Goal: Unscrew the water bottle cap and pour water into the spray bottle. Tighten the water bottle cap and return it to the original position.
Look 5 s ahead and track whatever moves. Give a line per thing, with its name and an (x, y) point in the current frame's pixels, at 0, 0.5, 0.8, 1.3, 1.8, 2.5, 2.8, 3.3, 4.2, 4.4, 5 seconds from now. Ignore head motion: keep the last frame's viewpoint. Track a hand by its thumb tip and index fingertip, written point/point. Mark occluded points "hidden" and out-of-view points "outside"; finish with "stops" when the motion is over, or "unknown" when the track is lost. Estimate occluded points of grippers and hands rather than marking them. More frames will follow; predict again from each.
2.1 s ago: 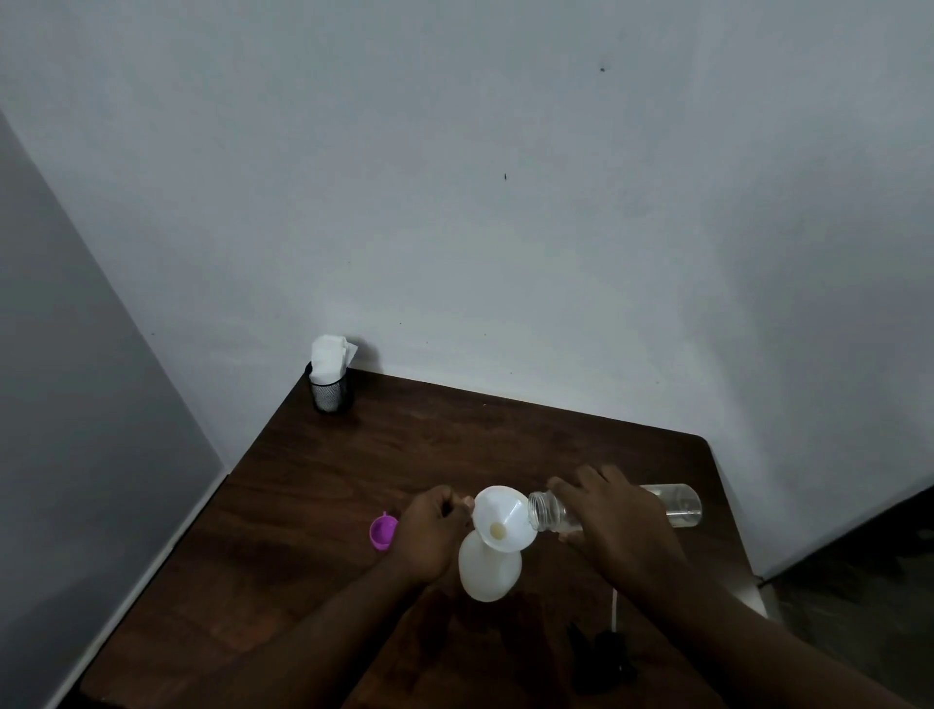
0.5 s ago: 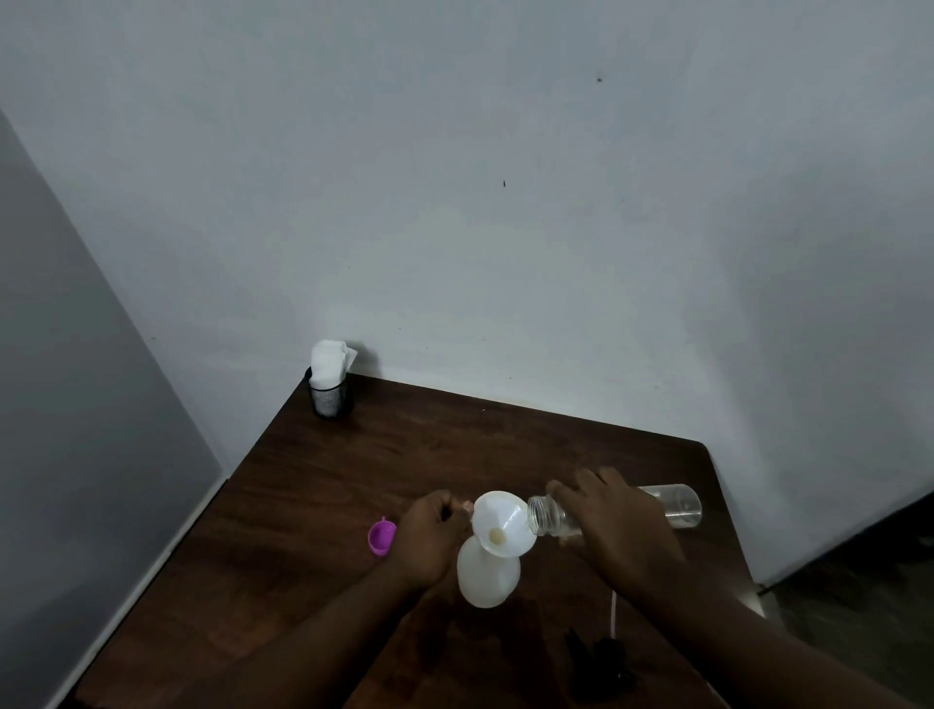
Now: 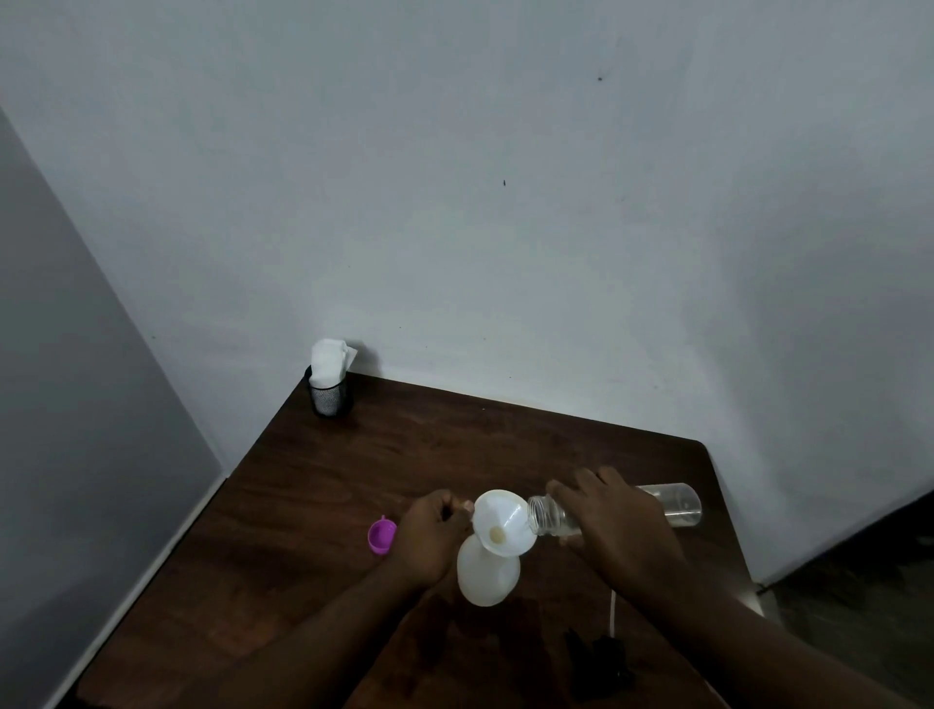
clear plastic water bottle: (620, 509) (621, 509) (622, 509) (621, 508) (621, 508) (618, 512) (616, 515) (583, 510) (576, 495) (576, 480) (577, 471)
purple bottle cap: (382, 537) (382, 537) (382, 537) (382, 537) (382, 537) (382, 537) (382, 537) (382, 537) (428, 454) (437, 438) (559, 387)
left hand: (466, 508)/(468, 523) (467, 507)/(464, 526) (467, 507)/(467, 527) (465, 509)/(462, 530) (465, 506)/(461, 527) (466, 510)/(466, 529) (465, 507)/(459, 532) (439, 500)/(443, 527) (414, 520)/(415, 509) (444, 452)/(440, 428) (553, 395)/(552, 369)
right hand: (570, 557)/(556, 497) (571, 559)/(557, 497) (571, 559)/(558, 498) (571, 560)/(558, 498) (571, 562)/(556, 499) (568, 554)/(553, 500) (561, 549)/(551, 498) (547, 530)/(558, 478) (543, 488)/(564, 449) (546, 473)/(562, 436) (558, 439)/(565, 419)

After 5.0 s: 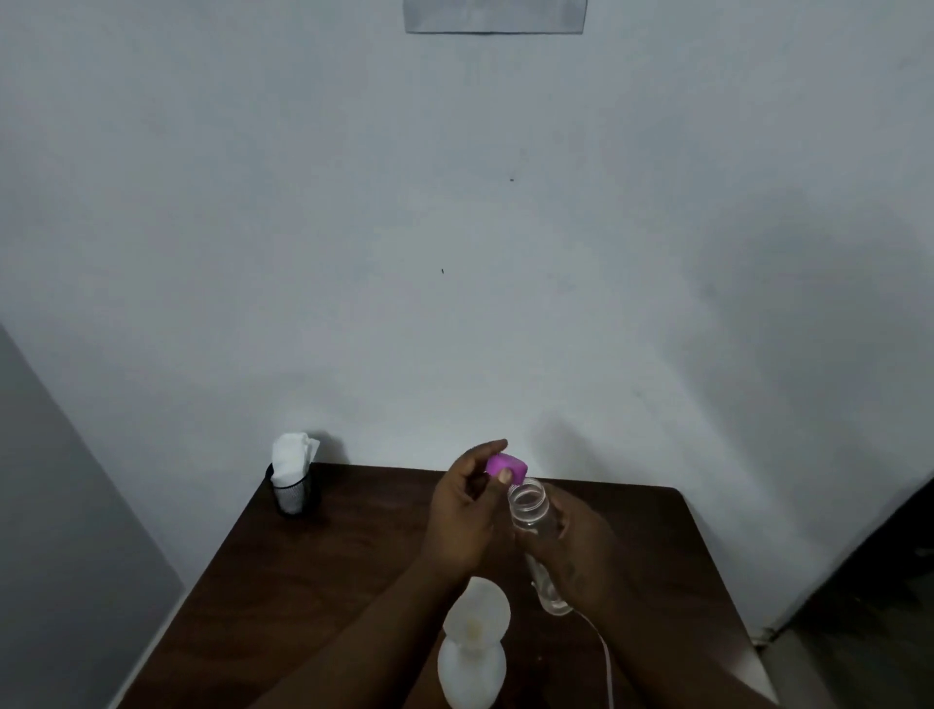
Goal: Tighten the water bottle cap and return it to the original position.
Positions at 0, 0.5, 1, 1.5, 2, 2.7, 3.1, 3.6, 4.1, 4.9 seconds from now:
clear plastic water bottle: (541, 550) (550, 563) (560, 569) (576, 569) (578, 577) (581, 576) (577, 576) (584, 574) (579, 564) (588, 562)
purple bottle cap: (506, 469) (539, 487) (554, 494) (573, 496) (576, 502) (577, 500) (571, 501) (573, 494) (577, 487) (581, 489)
left hand: (506, 474)/(502, 447) (534, 503)/(528, 479) (566, 506)/(543, 480) (592, 511)/(560, 482) (590, 515)/(561, 482) (589, 508)/(565, 473) (580, 510)/(565, 484) (590, 503)/(547, 485) (601, 501)/(548, 462) (577, 482)/(567, 462)
right hand: (518, 518)/(523, 495) (514, 534)/(526, 500) (530, 535)/(538, 505) (545, 535)/(557, 501) (555, 522)/(550, 511) (561, 516)/(562, 514) (549, 534)/(554, 516) (562, 521)/(552, 502) (550, 514)/(556, 496) (552, 514)/(554, 490)

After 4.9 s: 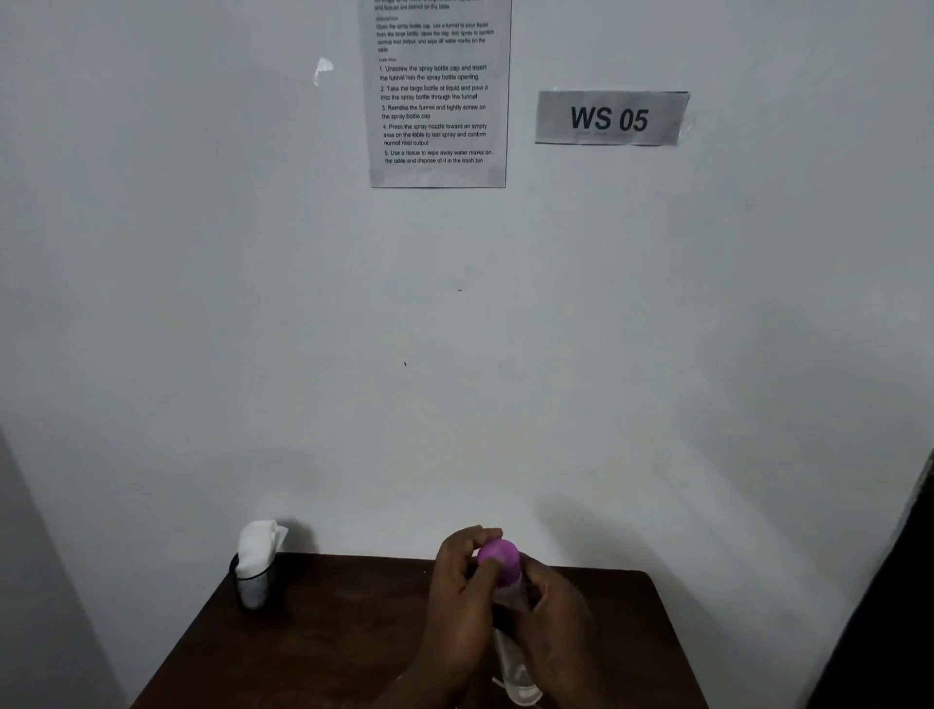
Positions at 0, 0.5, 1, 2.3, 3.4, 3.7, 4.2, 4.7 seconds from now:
clear plastic water bottle: (512, 634) (508, 639) (504, 628) (469, 605) (455, 594) (460, 592) (427, 581) (363, 559)
purple bottle cap: (499, 560) (496, 559) (493, 553) (459, 535) (450, 518) (450, 518) (422, 510) (363, 514)
left hand: (505, 555)/(497, 537) (526, 572)/(487, 528) (529, 566)/(475, 527) (477, 543)/(462, 513) (466, 530)/(441, 507) (480, 532)/(442, 505) (437, 521)/(418, 501) (363, 527)/(354, 507)
right hand: (479, 587)/(486, 565) (486, 585)/(486, 570) (483, 585)/(490, 564) (445, 558)/(447, 548) (437, 555)/(433, 532) (444, 550)/(440, 533) (412, 542)/(420, 529) (350, 547)/(362, 517)

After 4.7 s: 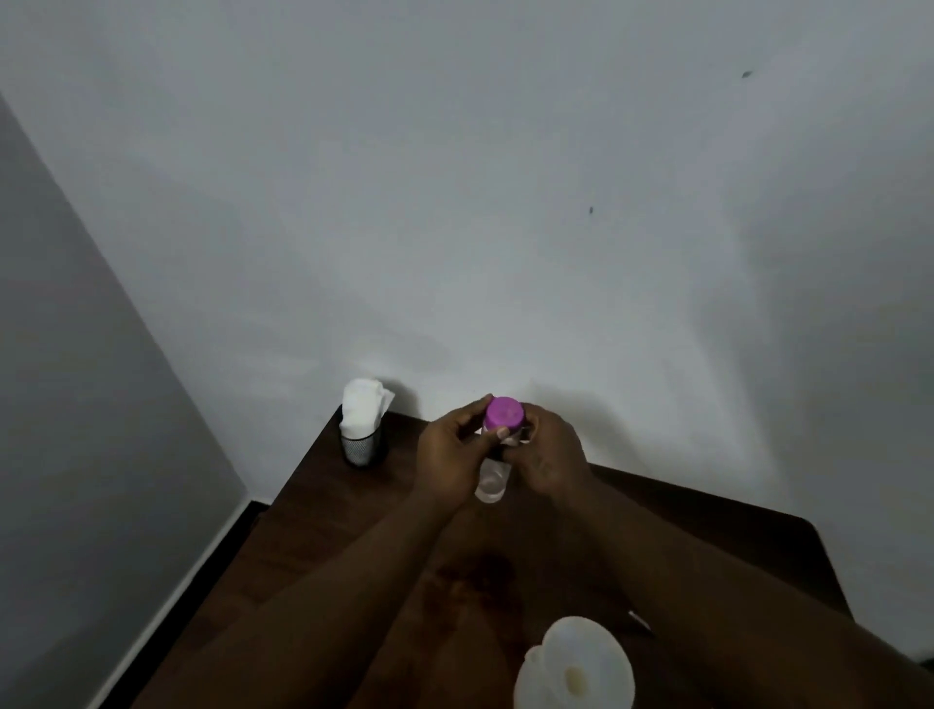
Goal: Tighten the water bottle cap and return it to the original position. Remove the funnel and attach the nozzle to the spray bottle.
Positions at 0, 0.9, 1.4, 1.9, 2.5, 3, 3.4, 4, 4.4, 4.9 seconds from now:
clear plastic water bottle: (496, 462) (451, 444) stops
purple bottle cap: (505, 414) (454, 398) stops
white plastic funnel: (587, 665) (587, 665) (587, 665) (589, 681) (591, 657) (577, 598) (552, 524) (535, 494) stops
left hand: (506, 432)/(492, 401) (443, 411)/(431, 394) (476, 557)/(500, 542) (526, 703)/(556, 679) (535, 677)/(557, 663) (536, 573)/(542, 562) (519, 513)/(518, 507) (512, 485)/(508, 475) (513, 485)/(512, 477) (523, 519)/(528, 512)
right hand: (484, 449)/(497, 412) (443, 433)/(457, 403) (536, 519)/(531, 502) outside/(615, 670) (638, 697)/(609, 654) (609, 615)/(610, 574) (579, 531)/(589, 522) (549, 488)/(554, 494) (554, 488)/(557, 496) (648, 568)/(651, 578)

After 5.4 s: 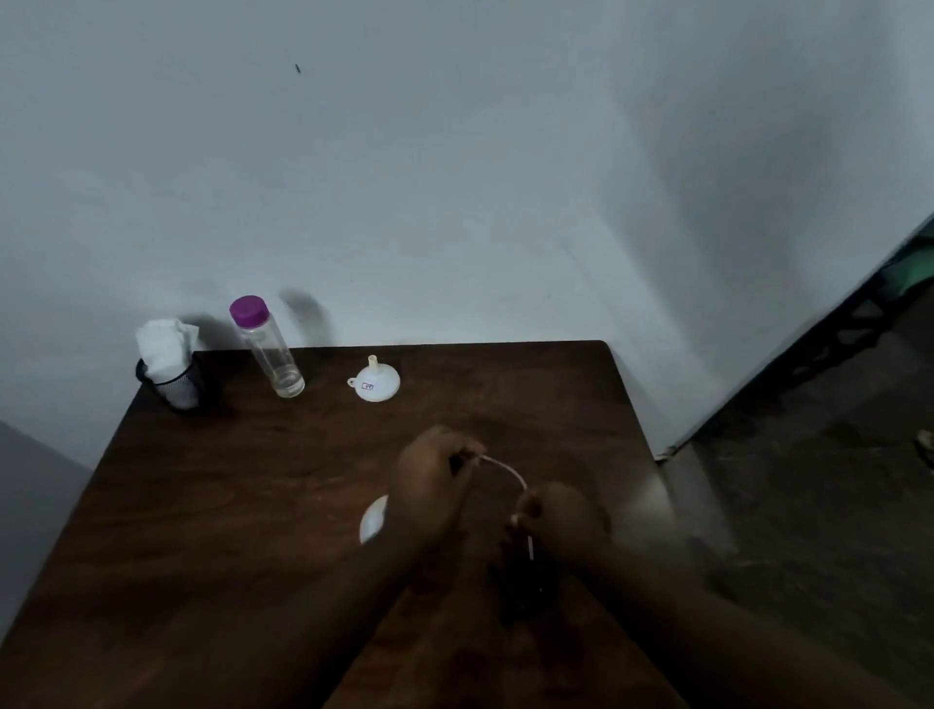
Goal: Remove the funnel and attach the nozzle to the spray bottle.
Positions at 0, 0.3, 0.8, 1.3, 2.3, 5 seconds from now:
black spray nozzle with tube: (527, 585) (537, 591) (550, 577) (592, 498) (553, 471) (388, 496)
left hand: (474, 460)/(483, 453) (530, 575)/(527, 554) (543, 580)/(539, 571) (485, 469)/(495, 453) (378, 474)/(382, 471) (409, 506)/(386, 491)
right hand: (514, 520)/(521, 524) (538, 571)/(554, 575) (539, 582)/(551, 573) (565, 513)/(573, 485) (537, 497)/(525, 454) (390, 516)/(384, 483)

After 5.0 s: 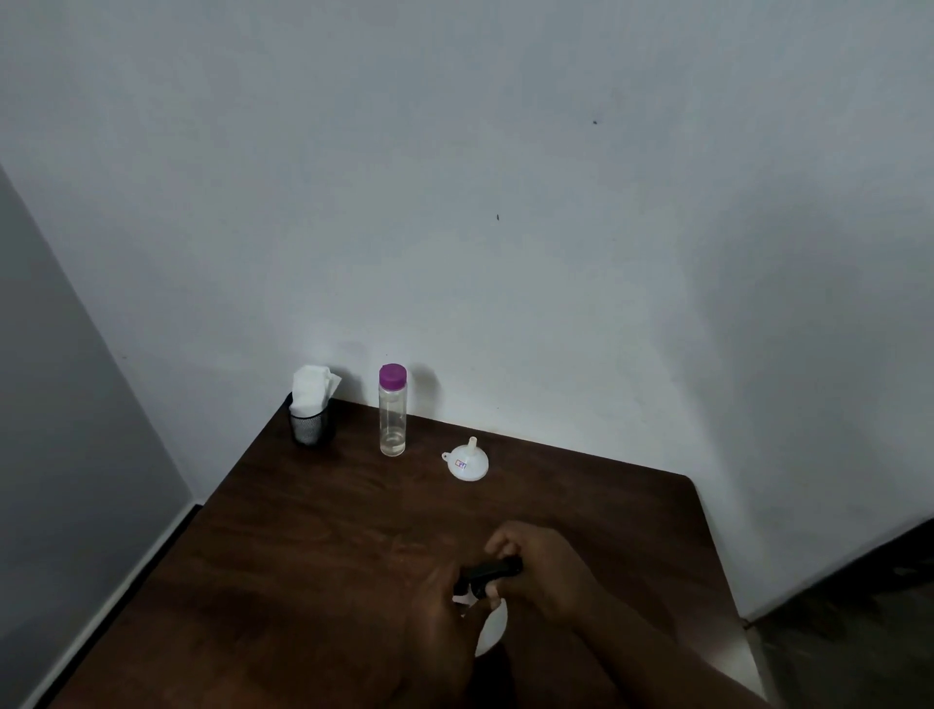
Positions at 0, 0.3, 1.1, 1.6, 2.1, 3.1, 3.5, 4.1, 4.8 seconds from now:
left hand: (507, 589)/(486, 568) (506, 601)/(487, 574) (506, 600)/(481, 581) (503, 603)/(477, 575) (505, 604)/(485, 579) (496, 586)/(476, 590) (508, 596)/(486, 580) (497, 595)/(496, 581) (495, 601)/(488, 578)
right hand: (492, 593)/(490, 559) (509, 593)/(508, 572) (508, 592)/(508, 569) (510, 590)/(508, 569) (512, 589)/(509, 569) (510, 588)/(507, 568) (508, 589)/(505, 569) (508, 586)/(505, 566) (517, 583)/(507, 567)

